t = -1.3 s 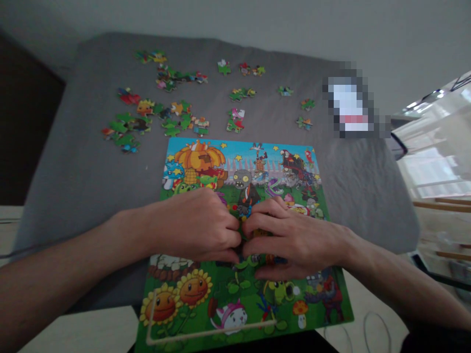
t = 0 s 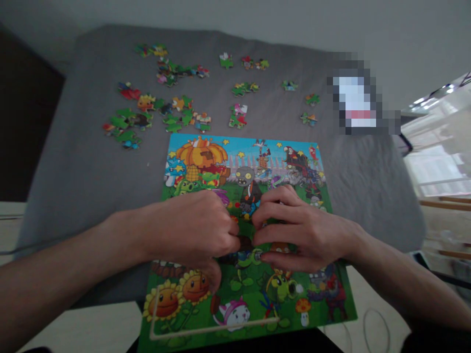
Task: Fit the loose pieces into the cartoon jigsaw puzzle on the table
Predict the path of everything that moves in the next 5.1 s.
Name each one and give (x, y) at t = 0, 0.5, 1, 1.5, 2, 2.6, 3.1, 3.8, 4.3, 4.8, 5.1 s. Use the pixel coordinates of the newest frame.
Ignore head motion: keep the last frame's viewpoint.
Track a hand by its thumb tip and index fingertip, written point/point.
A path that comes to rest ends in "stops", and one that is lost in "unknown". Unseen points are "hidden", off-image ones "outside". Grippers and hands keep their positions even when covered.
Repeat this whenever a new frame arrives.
green and red jigsaw piece: (238, 122) (238, 122) (238, 122) (238, 122) (238, 122) (241, 124) (225, 175) (242, 201) (252, 198) (332, 223) (337, 234)
left hand: (214, 290)/(211, 254) (222, 290)/(213, 255) (228, 294)/(213, 249) (205, 132)/(204, 134) (219, 123)/(219, 117) (246, 123)/(242, 127) (225, 175)/(229, 172) (240, 206)/(265, 195) (252, 202)/(267, 171) (334, 225)/(349, 225) (336, 234)/(363, 244)
right hand: (263, 256)/(258, 249) (262, 254)/(258, 249) (266, 247)/(261, 242) (288, 132)/(280, 132) (297, 121)/(288, 124) (297, 129)/(286, 131) (292, 147)/(283, 149) (293, 142)/(279, 145) (290, 143)/(276, 146) (295, 135)/(280, 138) (295, 136)/(281, 140)

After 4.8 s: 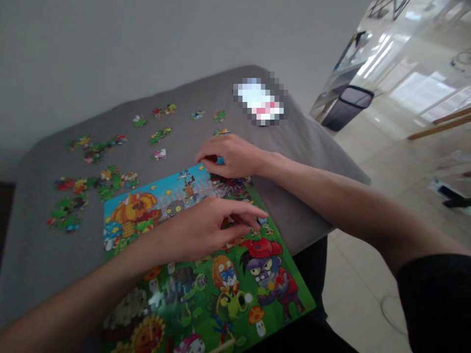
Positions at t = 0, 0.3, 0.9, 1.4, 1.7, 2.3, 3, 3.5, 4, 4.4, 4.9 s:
green and red jigsaw piece: (255, 226) (268, 232) (267, 238) (271, 231) (271, 233) (270, 233) (267, 242) stops
pink and white jigsaw piece: (160, 154) (160, 154) (160, 154) (160, 154) (160, 154) (160, 154) (160, 154) (160, 154) (160, 154) (165, 159) (166, 163)
left hand: (252, 230)/(270, 221) (263, 235)/(289, 234) (264, 236)/(286, 237) (270, 228)/(289, 233) (258, 233)/(273, 235) (243, 246)/(267, 238) (210, 217)/(237, 213) (100, 188)/(114, 176) (126, 173)/(136, 167) (168, 166)/(174, 164) (164, 165)/(163, 161)
right hand: (203, 161)/(197, 167) (203, 162)/(198, 168) (203, 164)/(197, 170) (204, 165)/(197, 171) (204, 164)/(198, 171) (204, 163)/(198, 169) (205, 162)/(200, 168) (222, 133)/(214, 129) (223, 144)/(216, 138) (227, 145)/(220, 139) (228, 145)/(220, 137)

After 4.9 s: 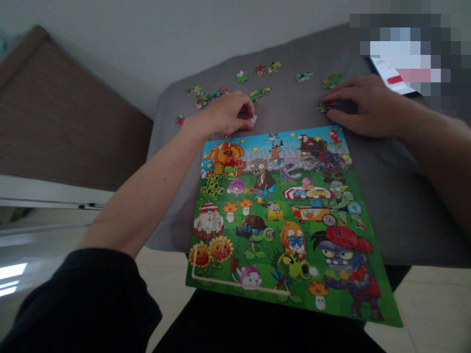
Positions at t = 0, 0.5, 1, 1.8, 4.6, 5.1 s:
pink and white jigsaw piece: (251, 120) (248, 257) (255, 274) (254, 278) hidden hidden
left hand: (252, 119)/(249, 117) (246, 256)/(258, 252) (248, 275)/(252, 271) (247, 274)/(248, 244) (192, 95)/(197, 90) (188, 95)/(193, 90)

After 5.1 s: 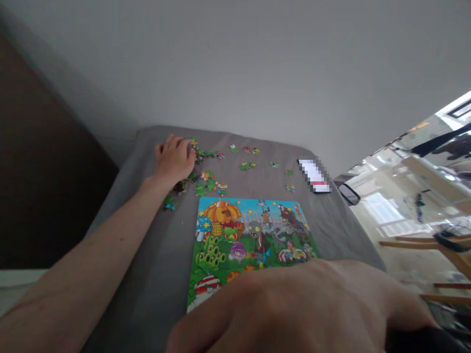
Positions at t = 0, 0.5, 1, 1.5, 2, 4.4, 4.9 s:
yellow and green jigsaw piece: hidden hidden hidden (246, 172) (290, 266) hidden hidden
left hand: (193, 150)/(194, 145) (198, 152)/(199, 145) (203, 145)/(197, 149) (253, 174)/(244, 165) (289, 264)/(289, 265) unknown

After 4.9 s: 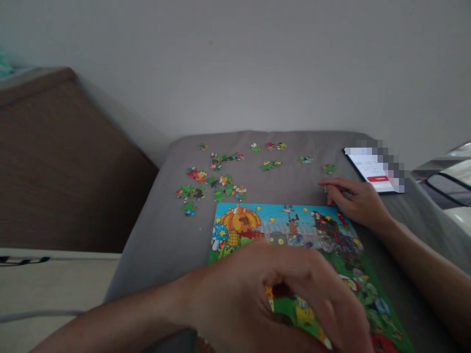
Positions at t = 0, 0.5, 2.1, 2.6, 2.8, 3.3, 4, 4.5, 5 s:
light blue and green jigsaw piece: (306, 160) (306, 160) (304, 160) (305, 164) (327, 180) (379, 291) (374, 292) (364, 294) (368, 293)
right hand: (328, 188)/(318, 186) (328, 188)/(317, 186) (300, 159)/(301, 152) (306, 165)/(298, 161) (328, 183)/(319, 176) (390, 303)/(380, 294) (384, 307)/(376, 294) (399, 348)/(364, 310) (397, 350)/(365, 304)

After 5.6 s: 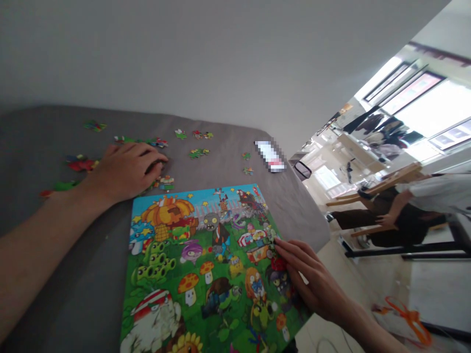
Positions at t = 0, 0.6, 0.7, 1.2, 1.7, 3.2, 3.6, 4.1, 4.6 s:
right hand: (290, 266)/(274, 247) (292, 271)/(276, 262) (293, 273)/(277, 260) (290, 276)/(276, 260) (291, 273)/(276, 256) (289, 263)/(275, 249) (288, 261)/(272, 250) (276, 197)/(267, 194) (247, 177)/(244, 172)

